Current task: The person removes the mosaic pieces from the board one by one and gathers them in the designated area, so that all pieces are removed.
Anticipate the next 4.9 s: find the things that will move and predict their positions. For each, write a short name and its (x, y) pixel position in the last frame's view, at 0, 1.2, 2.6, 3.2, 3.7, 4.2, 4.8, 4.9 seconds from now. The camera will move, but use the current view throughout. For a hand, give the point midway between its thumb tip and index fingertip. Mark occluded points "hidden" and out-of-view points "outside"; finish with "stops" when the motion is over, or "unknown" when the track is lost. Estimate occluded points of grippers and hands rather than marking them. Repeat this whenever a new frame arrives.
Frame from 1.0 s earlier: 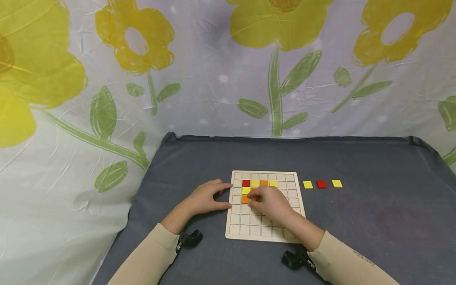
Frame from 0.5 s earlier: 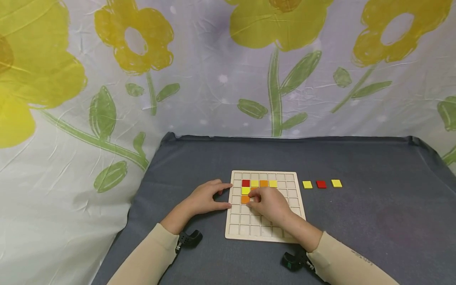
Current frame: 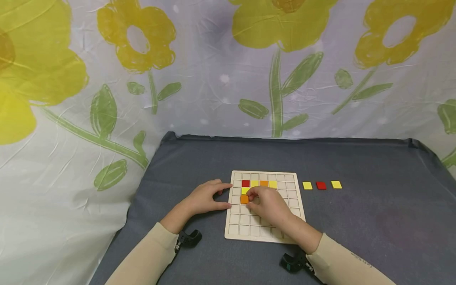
orange square tile: (244, 199) (261, 181) (310, 172) (334, 173) (347, 176) (354, 178) (353, 183) (352, 184)
right hand: (241, 201) (259, 183) (306, 175) (329, 175) (341, 177) (347, 177) (346, 182) (346, 182)

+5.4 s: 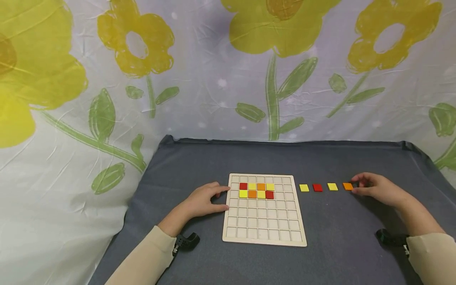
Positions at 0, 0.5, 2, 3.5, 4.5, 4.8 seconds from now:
right hand: (343, 183) (336, 171) (274, 176) (266, 196) stops

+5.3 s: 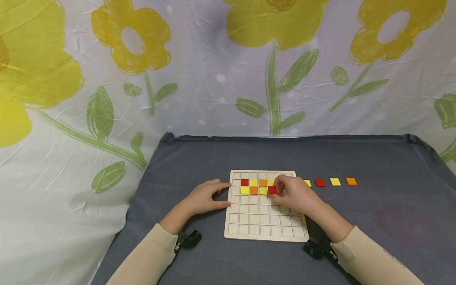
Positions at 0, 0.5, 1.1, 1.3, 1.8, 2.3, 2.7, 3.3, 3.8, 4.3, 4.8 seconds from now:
red square tile: (272, 190) (281, 189) (299, 189) (305, 190) (311, 194) stops
right hand: (268, 193) (278, 191) (295, 190) (302, 191) (307, 194) (305, 194) (304, 193) (298, 182) (284, 179) (268, 183) (261, 190)

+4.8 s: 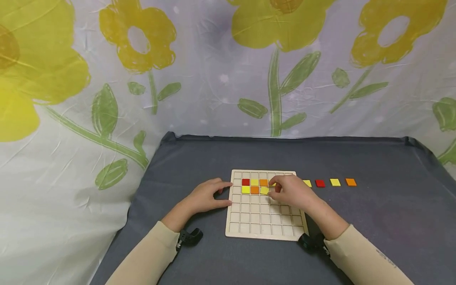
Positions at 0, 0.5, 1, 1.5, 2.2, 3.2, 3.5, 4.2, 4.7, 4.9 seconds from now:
yellow square tile: (264, 190) (264, 191) (265, 191) (270, 184) (290, 186) (311, 183) (320, 184) (323, 195) stops
right hand: (262, 189) (263, 192) (264, 192) (269, 186) (289, 189) (309, 186) (317, 186) (319, 195) stops

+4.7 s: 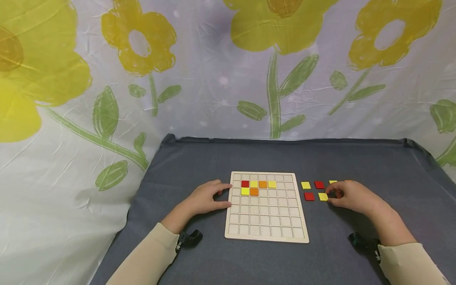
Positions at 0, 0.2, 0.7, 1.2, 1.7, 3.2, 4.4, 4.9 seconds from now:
right hand: (319, 198) (320, 197) (316, 188) (301, 181) (278, 178) (250, 192) (251, 192) (254, 190)

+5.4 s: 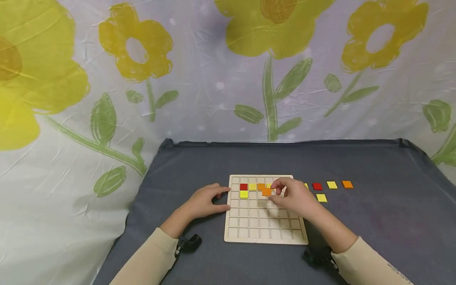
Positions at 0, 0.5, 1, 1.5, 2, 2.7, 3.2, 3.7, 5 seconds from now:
orange square tile: (266, 192) (281, 192) (306, 189) (327, 191) (335, 193) stops
right hand: (264, 194) (279, 195) (303, 192) (323, 193) (330, 194) (331, 197) (331, 196) (326, 192) (258, 182)

